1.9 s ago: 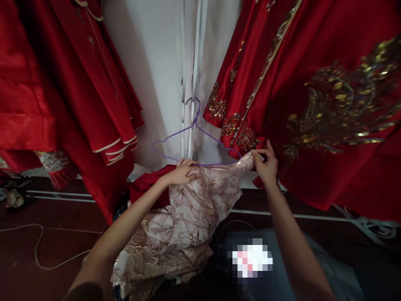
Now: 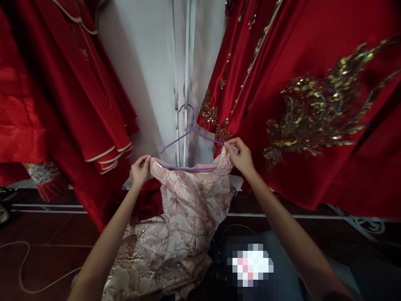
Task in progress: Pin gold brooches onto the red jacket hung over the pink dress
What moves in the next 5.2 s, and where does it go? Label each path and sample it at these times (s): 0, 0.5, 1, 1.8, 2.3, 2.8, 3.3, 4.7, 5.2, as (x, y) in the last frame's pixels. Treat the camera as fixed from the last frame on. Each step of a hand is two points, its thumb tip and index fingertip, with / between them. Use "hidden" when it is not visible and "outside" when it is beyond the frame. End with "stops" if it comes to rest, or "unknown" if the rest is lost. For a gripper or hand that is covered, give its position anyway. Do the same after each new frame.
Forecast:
pink brocade dress: (182, 222) (182, 222) (182, 222) (184, 228) (185, 226) (172, 227) stops
red jacket with gold clasps: (149, 201) (149, 201) (143, 196) (152, 188) (153, 185) (149, 181) (153, 179) (187, 164) (184, 162)
right hand: (226, 145)/(227, 146) (225, 146)/(227, 147) (225, 146)/(226, 148) (221, 156)/(223, 158) (214, 147)/(219, 155) (188, 159)/(186, 160) (195, 158)/(192, 154) (208, 141)/(210, 146) (196, 170)/(200, 168)

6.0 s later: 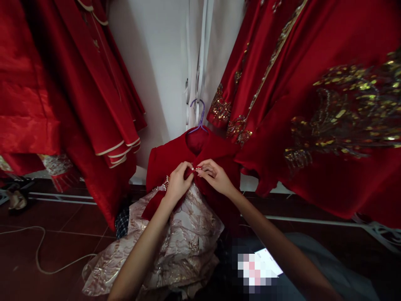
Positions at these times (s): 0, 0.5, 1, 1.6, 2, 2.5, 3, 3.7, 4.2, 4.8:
red jacket with gold clasps: (194, 166) (194, 164) (195, 167) (195, 172) stops
left hand: (192, 174)/(194, 171) (196, 173)/(196, 172) (198, 174)/(198, 176) (197, 186)/(198, 171) (200, 190)/(202, 186) (192, 186)/(196, 184) (182, 185)/(183, 186) (179, 184)/(178, 180) (171, 182)/(170, 176) (172, 181)/(171, 177)
right hand: (200, 172)/(199, 167) (201, 171)/(199, 166) (201, 172)/(202, 164) (202, 191)/(207, 167) (208, 189)/(206, 188) (199, 205)/(194, 186) (184, 185)/(187, 174) (186, 185)/(189, 176) (178, 181)/(184, 167) (178, 179)/(182, 165)

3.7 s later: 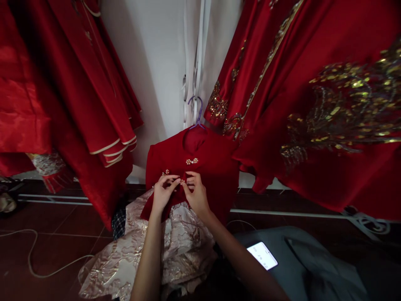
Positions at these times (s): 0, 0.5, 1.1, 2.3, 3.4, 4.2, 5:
left hand: (178, 181)/(177, 177) (169, 180)/(168, 174) (171, 179)/(169, 175) (179, 192)/(178, 190) (181, 200)/(179, 195) (182, 202)/(180, 196) (178, 202)/(178, 197)
right hand: (185, 183)/(187, 173) (176, 179)/(183, 164) (176, 177)/(181, 163) (194, 201)/(195, 199) (188, 203)/(185, 205) (189, 204)/(186, 206) (192, 201)/(190, 199)

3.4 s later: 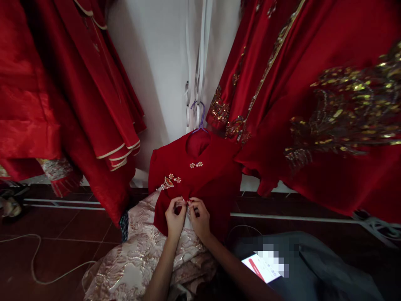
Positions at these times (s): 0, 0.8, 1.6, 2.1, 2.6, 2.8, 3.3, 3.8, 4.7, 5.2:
left hand: (185, 204)/(182, 199) (186, 207)/(184, 201) (182, 206)/(181, 201) (185, 207)/(184, 202) (186, 205)/(185, 202) (186, 206)/(184, 202) (185, 205)/(183, 203) (175, 182)/(177, 184) (183, 177)/(185, 179) (200, 166)/(198, 164)
right hand: (192, 207)/(189, 209) (193, 208)/(190, 210) (196, 205)/(194, 203) (197, 205)/(194, 202) (195, 206)/(192, 204) (194, 205)/(192, 202) (194, 205)/(191, 202) (199, 204)/(194, 203) stops

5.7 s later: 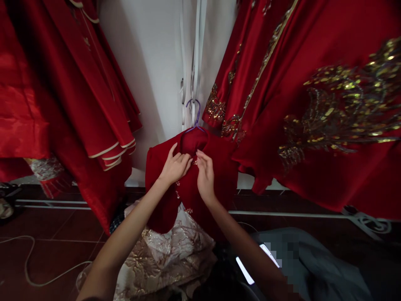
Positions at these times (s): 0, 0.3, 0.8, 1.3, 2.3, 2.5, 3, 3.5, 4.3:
pink brocade dress: (177, 242) (177, 242) (177, 242) (189, 218) (187, 222) (189, 224) (188, 224) (189, 223) (188, 218)
red jacket with gold clasps: (192, 179) (190, 161) (190, 155) (176, 166) (140, 196) stops
left hand: (190, 162)/(191, 160) (159, 156)/(161, 141) (151, 151)/(152, 150) unknown
right hand: (201, 162)/(197, 157) (200, 147)/(211, 145) (220, 148)/(227, 156) (234, 146)/(233, 151) (229, 168)/(229, 169) (242, 158)/(239, 158) (260, 152)/(258, 153) (234, 145)/(233, 147) (236, 140)/(237, 145)

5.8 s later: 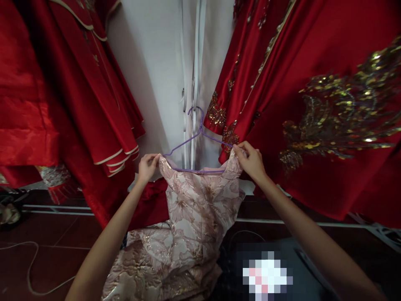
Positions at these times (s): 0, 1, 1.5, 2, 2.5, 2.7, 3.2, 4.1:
red jacket with gold clasps: (150, 205) (144, 202) (162, 190) (162, 188) (161, 187) (163, 179) (180, 164) (189, 159)
left hand: (160, 158)/(161, 158) (152, 171)/(150, 172) (184, 137)/(181, 133) (172, 149)/(175, 153) (171, 150)/(175, 153) (172, 153)/(172, 158) (176, 156)/(177, 159) (178, 159)/(179, 156)
right hand: (234, 148)/(235, 152) (230, 150)/(231, 154) (230, 159)/(236, 164) (201, 148)/(202, 157) (194, 161)/(196, 162) (204, 150)/(203, 142) (253, 151)/(249, 144) (246, 150)/(242, 149)

